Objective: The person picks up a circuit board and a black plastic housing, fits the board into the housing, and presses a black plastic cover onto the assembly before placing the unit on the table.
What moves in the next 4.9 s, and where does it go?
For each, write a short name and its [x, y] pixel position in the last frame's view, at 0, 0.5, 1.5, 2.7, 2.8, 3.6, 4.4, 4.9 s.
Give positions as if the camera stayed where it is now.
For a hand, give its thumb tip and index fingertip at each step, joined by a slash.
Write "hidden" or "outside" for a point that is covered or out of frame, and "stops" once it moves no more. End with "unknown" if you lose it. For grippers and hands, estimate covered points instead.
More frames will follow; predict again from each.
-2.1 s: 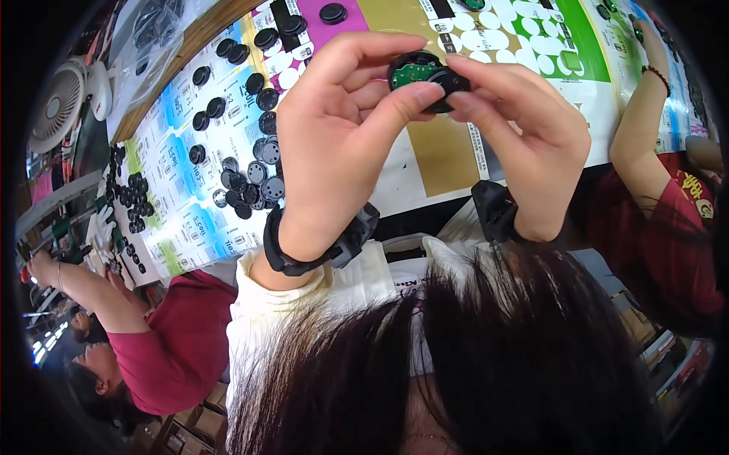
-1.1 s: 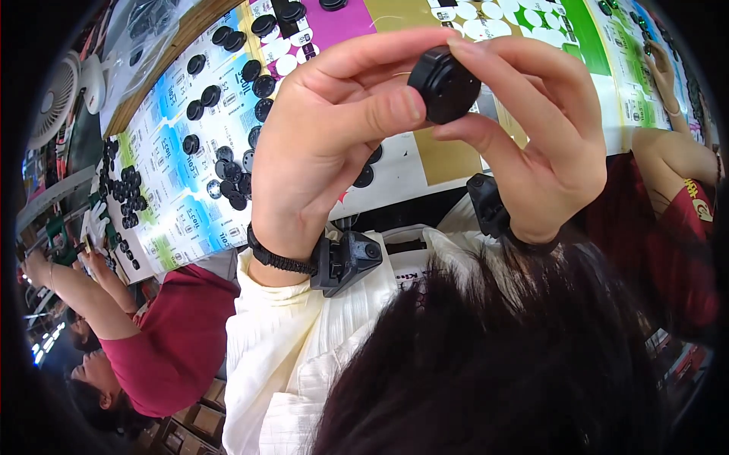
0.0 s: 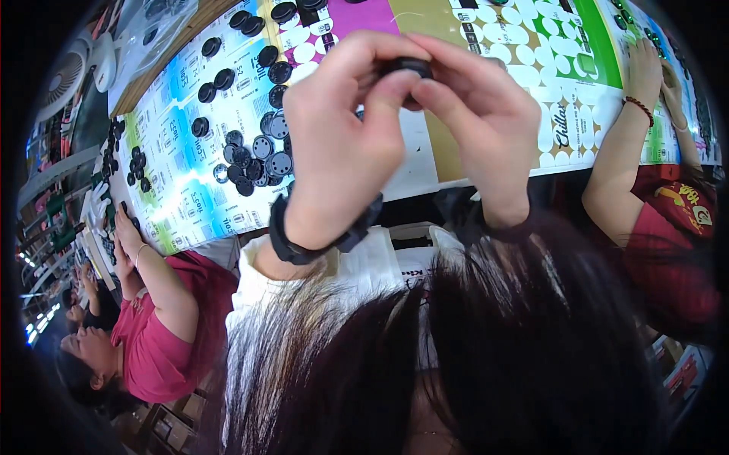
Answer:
round black housing with green circuit board: [404, 71] hidden hidden [240, 54] stops
round black housing with green circuit board: hidden hidden hidden [396, 115] [400, 118] [416, 125] [409, 106] [270, 73]
round black plastic cover: hidden [363, 124] [408, 138] [444, 120] [447, 120] [441, 129] [419, 112] hidden
left hand: [395, 70]/[409, 49] [265, 47]/[248, 26] outside [408, 121]/[406, 69] [410, 124]/[410, 67] unknown
right hand: [407, 95]/[408, 39] [397, 157]/[371, 133] [425, 150]/[411, 123] [455, 139]/[450, 86] [455, 140]/[452, 87] [439, 166]/[442, 92] [422, 125]/[421, 71] [436, 51]/outside

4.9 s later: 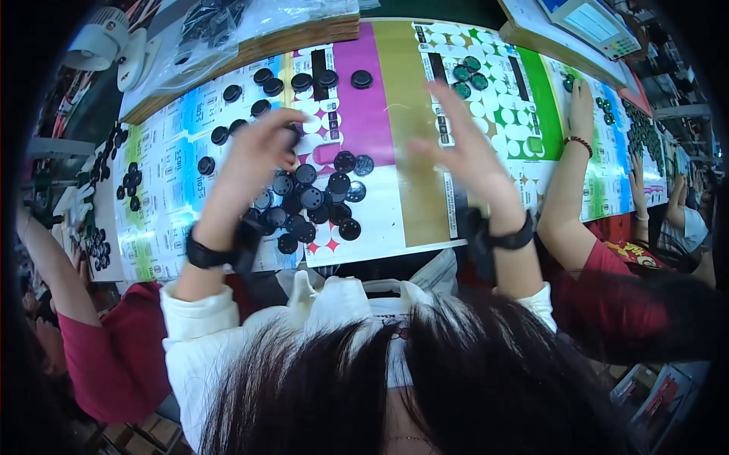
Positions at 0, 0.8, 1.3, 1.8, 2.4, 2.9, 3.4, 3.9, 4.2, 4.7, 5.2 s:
round black housing with green circuit board: [289, 136] [228, 96] [237, 96] stops
round black housing with green circuit board: hidden hidden hidden [379, 116] [395, 163] [398, 183] [399, 186] [396, 181] [385, 180] [247, 121] [254, 122]
round black plastic cover: hidden [340, 162] [345, 162] [373, 161] [429, 162] [424, 176] [412, 190] [409, 182] [390, 184] hidden hidden
round black housing with green circuit board: hidden [374, 113] [391, 126] stops
left hand: [285, 139]/[301, 124] [224, 110]/[228, 91] [337, 95]/[335, 83] [376, 115]/[390, 103] [404, 166]/[409, 142] [398, 176]/[403, 145] [389, 186]/[409, 150] [395, 182]/[402, 149] [386, 183]/[392, 166] [239, 119]/[247, 102] [246, 118]/[246, 94]
right hand: [414, 140]/[425, 88] [361, 159]/[341, 127] [362, 154]/[350, 148] [467, 158]/[464, 147] [440, 175]/[445, 139] [422, 194]/[434, 146] [412, 208]/[417, 163] [415, 195]/[411, 159] [391, 194]/[391, 157] [368, 177]/[359, 149] [331, 182]/[320, 168]

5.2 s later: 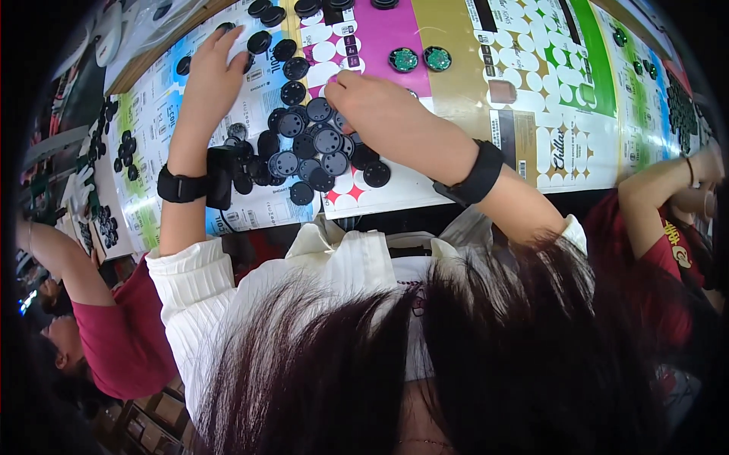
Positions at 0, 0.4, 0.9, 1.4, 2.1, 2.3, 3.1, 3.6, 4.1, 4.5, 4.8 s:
round black housing with green circuit board: [403, 60] [393, 61] [419, 44] [454, 97] [460, 121] [453, 124] [453, 132] [390, 104] [292, 82] [245, 78] [245, 78]
round black plastic cover: hidden [407, 108] [492, 85] [476, 98] [468, 126] [466, 130] [452, 129] [386, 102] hidden hidden hidden
left hand: [237, 59]/[233, 34] [398, 56]/[395, 38] [419, 53]/[427, 34] [457, 98]/[455, 68] [444, 129]/[448, 68] [431, 132]/[444, 71] [443, 136]/[446, 92] [361, 91]/[379, 67] [271, 86]/[238, 51] [285, 100]/[252, 60] [344, 52]/[335, 20]
right hand: [345, 118]/[331, 103] [413, 114]/[412, 99] [504, 85]/[513, 69] [483, 111]/[488, 66] [456, 157]/[479, 86] [452, 163]/[476, 90] [451, 144]/[466, 93] [409, 124]/[413, 79] [363, 135]/[344, 114] [345, 128]/[332, 114] [369, 127]/[361, 108]

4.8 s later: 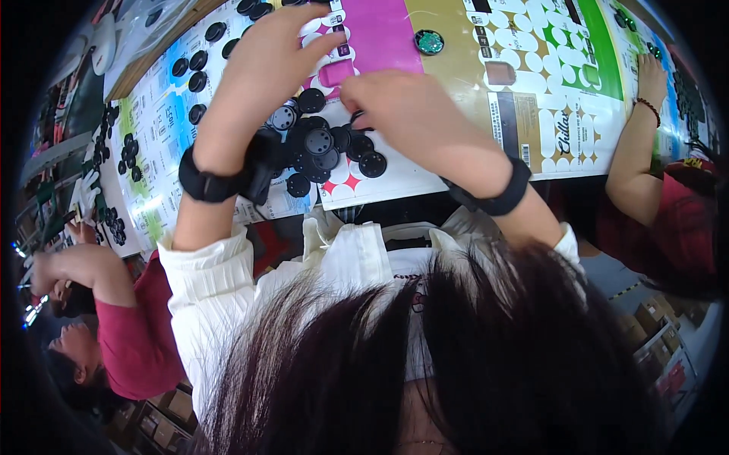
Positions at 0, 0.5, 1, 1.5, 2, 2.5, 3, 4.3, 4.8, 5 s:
round black housing with green circuit board: [428, 42] [454, 37] [455, 89] [428, 92] [428, 123] [425, 128] [427, 117] [307, 135] [155, 139] [158, 136]
round black plastic cover: [358, 118] [511, 84] [483, 96] [465, 98] [450, 128] [446, 133] [440, 119] [335, 136] hidden hidden
round black plastic cover: hidden hidden hidden hidden hidden hidden hidden [247, 53] [247, 53] [263, 30]
left hand: [339, 39]/[329, 8] [453, 54]/[448, 38] [470, 100]/[480, 72] [451, 108]/[452, 68] [430, 140]/[432, 71] [419, 156]/[429, 78] [436, 129]/[435, 84] [326, 136]/[333, 101] [160, 127]/[158, 115] [188, 118]/[172, 107]
right hand: [368, 115]/[358, 95] [518, 74]/[518, 56] [504, 94]/[506, 69] [471, 122]/[479, 74] [451, 155]/[457, 96] [449, 172]/[442, 108] [445, 147]/[441, 94] [338, 151]/[315, 85] [283, 47]/[275, 22] [276, 51]/[272, 38]

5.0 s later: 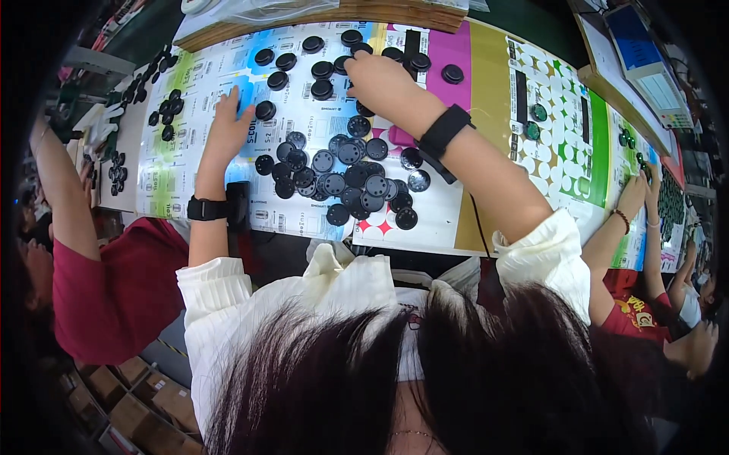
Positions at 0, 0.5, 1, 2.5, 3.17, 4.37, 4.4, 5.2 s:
round black housing with green circuit board: [220, 108] [237, 105] stops
round black housing with green circuit board: [443, 163] [443, 163] [467, 174] [464, 170] [442, 180] [467, 174] [467, 174] [450, 165]
round black plastic cover: [386, 78] [463, 61] [517, 192] [524, 179] [482, 182] [487, 179] [486, 179] [465, 169]
left hand: [245, 107]/[234, 88] [421, 129]/[420, 107] [460, 180]/[467, 168] [462, 172]/[472, 159] [446, 176]/[455, 168] [461, 191]/[472, 140] [462, 191]/[472, 141] [442, 176]/[448, 139]
right hand: [357, 90]/[357, 77] [467, 65]/[471, 54] [516, 192]/[519, 170] [492, 197]/[514, 166] [461, 200]/[478, 163] [461, 205]/[483, 156] [461, 205]/[483, 156] [449, 188]/[468, 149]

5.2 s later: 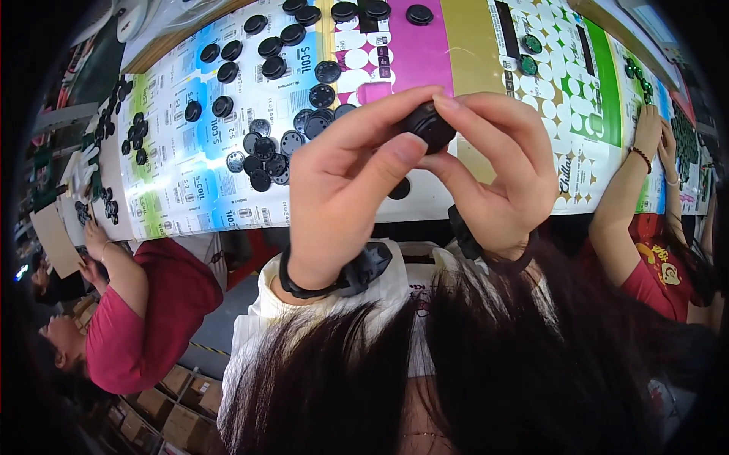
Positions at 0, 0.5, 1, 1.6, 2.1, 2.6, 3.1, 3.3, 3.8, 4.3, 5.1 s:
round black housing with green circuit board: [425, 125] [436, 133] [437, 128] [429, 141] [283, 66] [248, 54] [253, 60] hidden hidden hidden hidden
round black plastic cover: [436, 131] [449, 147] [448, 134] [429, 148] hidden hidden hidden hidden hidden hidden hidden
round black housing with green circuit board: [531, 44] [531, 44] [531, 44] [531, 44] [531, 44] [471, 51] [458, 55] [452, 58] [433, 66] [432, 54] [433, 100]
round black housing with green circuit board: [527, 66] [527, 66] [527, 66] [527, 66] [527, 66] [473, 61] [412, 98] [412, 98] [412, 98] [412, 98] hidden
round black plastic cover: hidden hidden hidden hidden hidden hidden hidden hidden [541, 46] [511, 102] [471, 99]
left hand: [417, 140]/[416, 91] [404, 146]/[435, 94] [423, 143]/[433, 88] [428, 151]/[434, 116] [282, 71]/[298, 44] [263, 76]/[245, 43] [265, 76]/[253, 38] [290, 72]/[282, 39] [442, 56]/[454, 31] [455, 67]/[449, 53] [435, 110]/[433, 71]
right hand: [433, 150]/[444, 100] [439, 171]/[464, 115] [446, 156]/[458, 104] [429, 162]/[431, 97] [515, 81]/[527, 41] [468, 75]/[460, 41] [339, 70]/[320, 47] [327, 72]/[305, 62] [544, 53]/[542, 32] [526, 99]/[524, 82] [459, 132]/[476, 72]

